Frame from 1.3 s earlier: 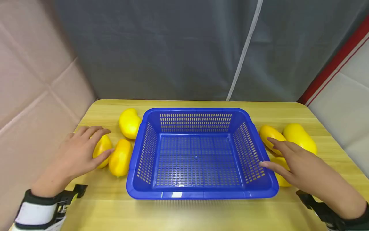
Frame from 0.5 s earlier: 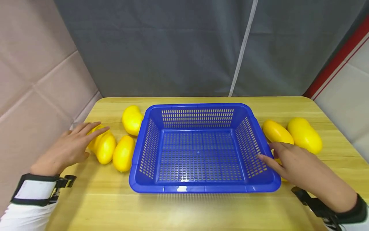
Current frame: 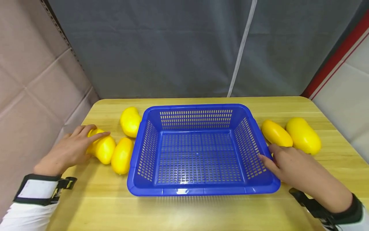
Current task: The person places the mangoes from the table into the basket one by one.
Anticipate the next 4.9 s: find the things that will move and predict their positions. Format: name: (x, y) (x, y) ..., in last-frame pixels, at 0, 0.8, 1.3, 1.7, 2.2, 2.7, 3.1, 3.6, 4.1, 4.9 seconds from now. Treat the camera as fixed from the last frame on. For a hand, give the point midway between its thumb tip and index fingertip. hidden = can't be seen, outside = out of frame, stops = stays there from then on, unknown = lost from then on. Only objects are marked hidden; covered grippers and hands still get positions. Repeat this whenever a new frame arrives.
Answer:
large yellow mango: (101, 145) (97, 145) (91, 144) (93, 135) (109, 125) (135, 118) (157, 113) (174, 113) (181, 116) (183, 126)
left hand: (99, 146) (99, 145) (92, 144) (92, 136) (109, 127) (136, 117) (158, 113) (175, 113) (183, 117) (186, 126)

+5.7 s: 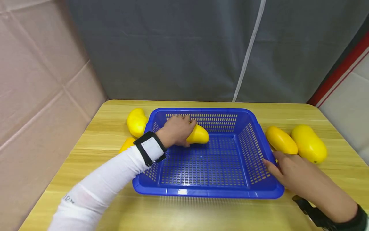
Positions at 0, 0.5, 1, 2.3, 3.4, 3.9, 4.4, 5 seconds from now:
small orange-yellow mango: (127, 146) (127, 146) (127, 146) (127, 146) (127, 146) (127, 146) (127, 146) (131, 156)
left hand: (191, 135) (189, 137) (187, 139) (186, 130) (152, 119) (147, 125) (131, 137) (131, 151)

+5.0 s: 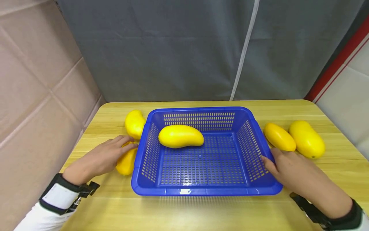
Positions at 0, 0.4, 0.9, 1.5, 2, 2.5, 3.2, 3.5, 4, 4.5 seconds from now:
small orange-yellow mango: (126, 158) (127, 159) (127, 160) (127, 161) (125, 161) (115, 145) (128, 122) (144, 116) (171, 114) (196, 119)
left hand: (128, 153) (126, 156) (127, 162) (128, 162) (125, 162) (113, 148) (128, 126) (144, 122) (171, 120) (194, 124)

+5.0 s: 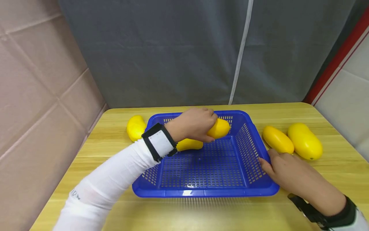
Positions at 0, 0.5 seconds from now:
left hand: (213, 132) (222, 134)

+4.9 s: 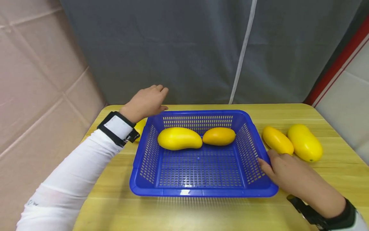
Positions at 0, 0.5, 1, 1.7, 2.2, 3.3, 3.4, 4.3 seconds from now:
large yellow mango: (139, 129) (139, 129) (139, 129) (139, 129) (138, 129) (128, 115) (128, 112) (142, 98)
left hand: (166, 102) (146, 104) (135, 112) (139, 122) (140, 123) (129, 116) (129, 114) (141, 96)

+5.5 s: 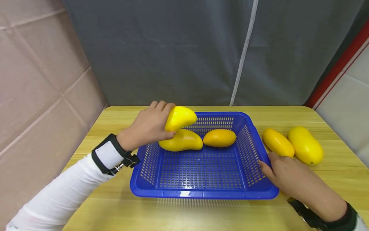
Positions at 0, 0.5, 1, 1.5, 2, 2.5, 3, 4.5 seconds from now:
large yellow mango: (171, 119) (175, 136) (178, 150) (181, 156) (181, 160) (182, 161) (179, 162) (178, 162)
left hand: (173, 120) (181, 136) (183, 151) (185, 158) (187, 163) (187, 164) (183, 165) (158, 142)

